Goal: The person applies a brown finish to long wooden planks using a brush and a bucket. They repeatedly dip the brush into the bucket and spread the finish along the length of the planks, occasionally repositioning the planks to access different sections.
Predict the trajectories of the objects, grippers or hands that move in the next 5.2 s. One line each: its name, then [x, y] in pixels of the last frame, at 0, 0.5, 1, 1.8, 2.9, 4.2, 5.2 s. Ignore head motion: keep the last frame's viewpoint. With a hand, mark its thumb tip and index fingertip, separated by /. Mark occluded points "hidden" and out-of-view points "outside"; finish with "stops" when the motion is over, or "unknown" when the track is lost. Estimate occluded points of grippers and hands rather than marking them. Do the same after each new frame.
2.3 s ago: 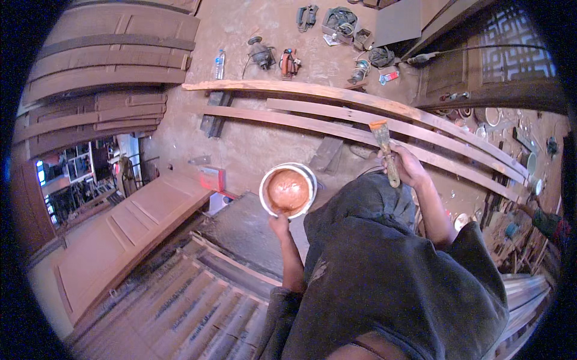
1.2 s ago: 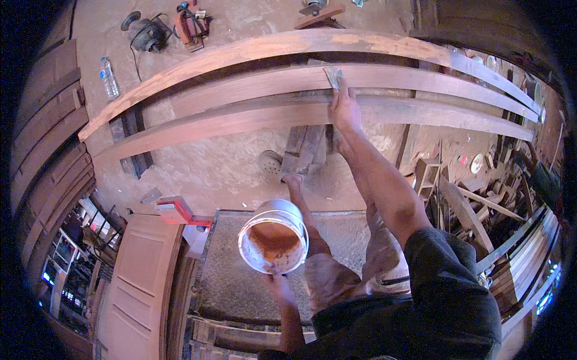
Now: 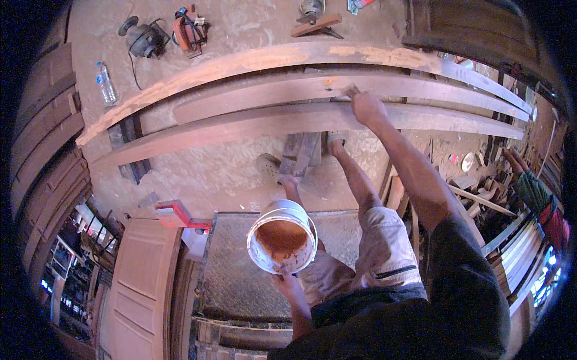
white plastic bucket of brown filler: [282, 238] [310, 235] [308, 238] [332, 228] [325, 233] [341, 216] [352, 208]
metal putty knife: [355, 94] [352, 91] [348, 82] [384, 93] [338, 98] [342, 220] [347, 206]
left hand: [282, 264]/[274, 261] [299, 262]/[296, 259] [301, 262]/[294, 260] [322, 254]/[316, 251] [317, 259]/[312, 256] [331, 242]/[319, 233] [343, 239]/[329, 231]
right hand: [351, 104]/[353, 95] [353, 94]/[356, 90] [340, 85]/[351, 78] [373, 90]/[383, 86] [333, 99]/[347, 85] [342, 228]/[342, 222] [354, 214]/[354, 213]

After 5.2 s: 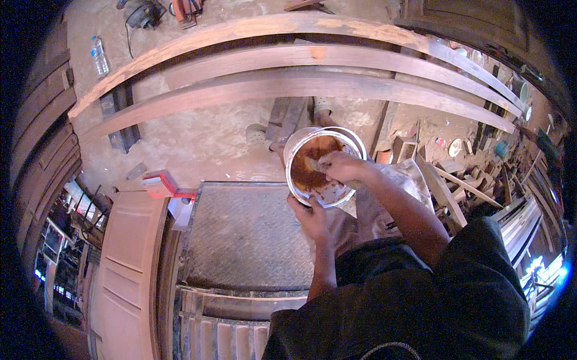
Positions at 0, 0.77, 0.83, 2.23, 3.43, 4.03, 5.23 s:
white plastic bucket of brown filler: [321, 166] [309, 123] [311, 121] [306, 146] [304, 151] [297, 155] [295, 148]
metal putty knife: [316, 165] [324, 134] [324, 133] [323, 62] [340, 56] [331, 52] [355, 95]
left hand: [312, 197]/[298, 189] [296, 153]/[279, 142] [296, 151]/[279, 142] [294, 173]/[280, 164] [291, 177]/[277, 168] [286, 181]/[273, 174] [283, 174]/[269, 166]
right hand: [323, 172]/[323, 172] [339, 142]/[336, 130] [338, 142]/[336, 131] [329, 72]/[328, 57] [345, 65]/[338, 55] [334, 57]/[337, 50] [356, 106]/[358, 91]

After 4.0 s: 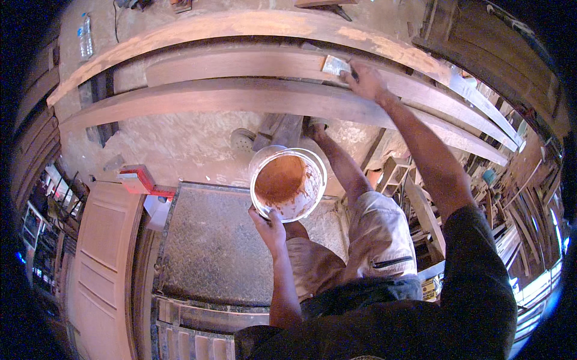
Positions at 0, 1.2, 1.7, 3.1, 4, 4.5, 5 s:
white plastic bucket of brown filler: [287, 184] [286, 177] [293, 176] [297, 165] [304, 162] stops
metal putty knife: [343, 68] [364, 128] [297, 154] [311, 177] [317, 180] stops
left hand: [273, 211]/[259, 202] [270, 206]/[255, 195] [279, 205]/[266, 194] [280, 189]/[268, 181] [285, 187]/[272, 173] [282, 185]/[269, 173] [280, 186]/[266, 174]
right hand: [345, 75]/[349, 67] [362, 142]/[367, 124] [295, 170]/[297, 167] [322, 186]/[323, 171] [327, 190]/[329, 188] [327, 188]/[330, 182] [330, 190]/[327, 181]

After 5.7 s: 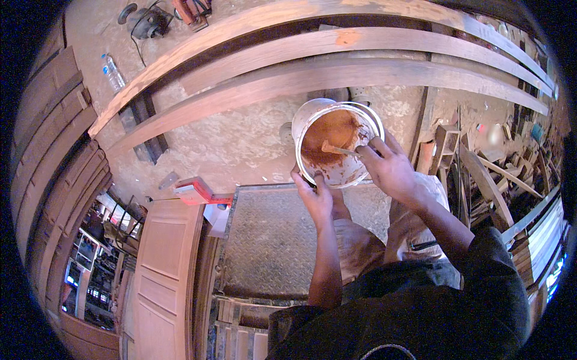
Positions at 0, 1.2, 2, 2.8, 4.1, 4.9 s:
white plastic bucket of brown filler: [334, 142] [321, 151] [323, 153] [311, 159] [308, 161] [317, 154]
metal putty knife: [347, 151] [383, 45] [396, 41] [365, 41] [363, 51] [376, 35]
left hand: [319, 172]/[303, 161] [311, 177]/[297, 174] [314, 182]/[299, 177] [304, 184]/[287, 183] [302, 186]/[287, 185] [308, 183]/[294, 180]
right hand: [372, 163]/[359, 144] [392, 58]/[376, 42] [403, 46]/[390, 35] [367, 52]/[361, 38] [363, 50]/[369, 42] [374, 41]/[367, 31]

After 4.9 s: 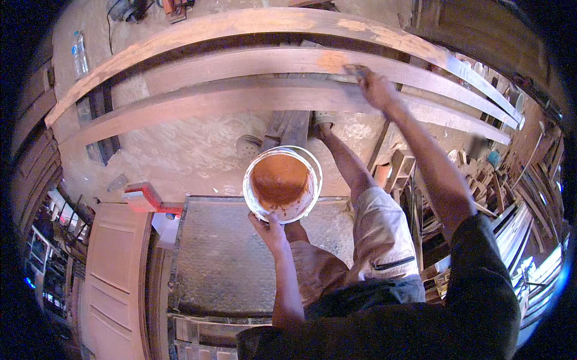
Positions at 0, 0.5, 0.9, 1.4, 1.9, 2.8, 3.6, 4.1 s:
white plastic bucket of brown filler: [280, 185] [279, 181] [267, 191] [230, 204] [254, 200] [263, 200] [268, 199] [262, 197]
metal putty knife: [358, 73] [333, 87] [348, 100] [351, 93] [351, 99] [331, 87] [323, 79] [392, 88]
left hand: [271, 215]/[257, 210] [269, 209]/[253, 203] [254, 216]/[236, 208] [219, 228]/[200, 223] [240, 224]/[217, 216] [251, 227]/[238, 223] [257, 223]/[242, 216] [251, 221]/[237, 216]
right hand: [355, 79]/[350, 67] [330, 87]/[334, 74] [345, 105]/[348, 93] [347, 98]/[353, 86] [348, 104]/[354, 92] [335, 97]/[335, 94] [331, 89]/[331, 88] [388, 94]/[389, 86]

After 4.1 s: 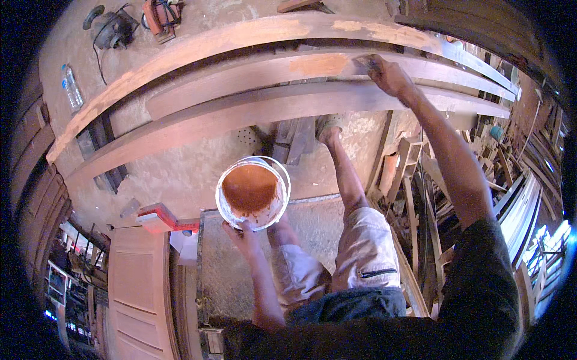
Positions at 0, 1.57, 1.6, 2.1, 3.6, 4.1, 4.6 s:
white plastic bucket of brown filler: [252, 193] [254, 196] [255, 196] [257, 195] [254, 196] [257, 194] [265, 191]
metal putty knife: [369, 64] [356, 65] [354, 66] [331, 67] [369, 73] [326, 59] [332, 81]
right hand: [366, 71]/[367, 63] [360, 65]/[361, 57] [355, 66]/[357, 57] [329, 66]/[337, 62] [379, 81]/[373, 70] [332, 65]/[325, 58] [341, 88]/[334, 70]

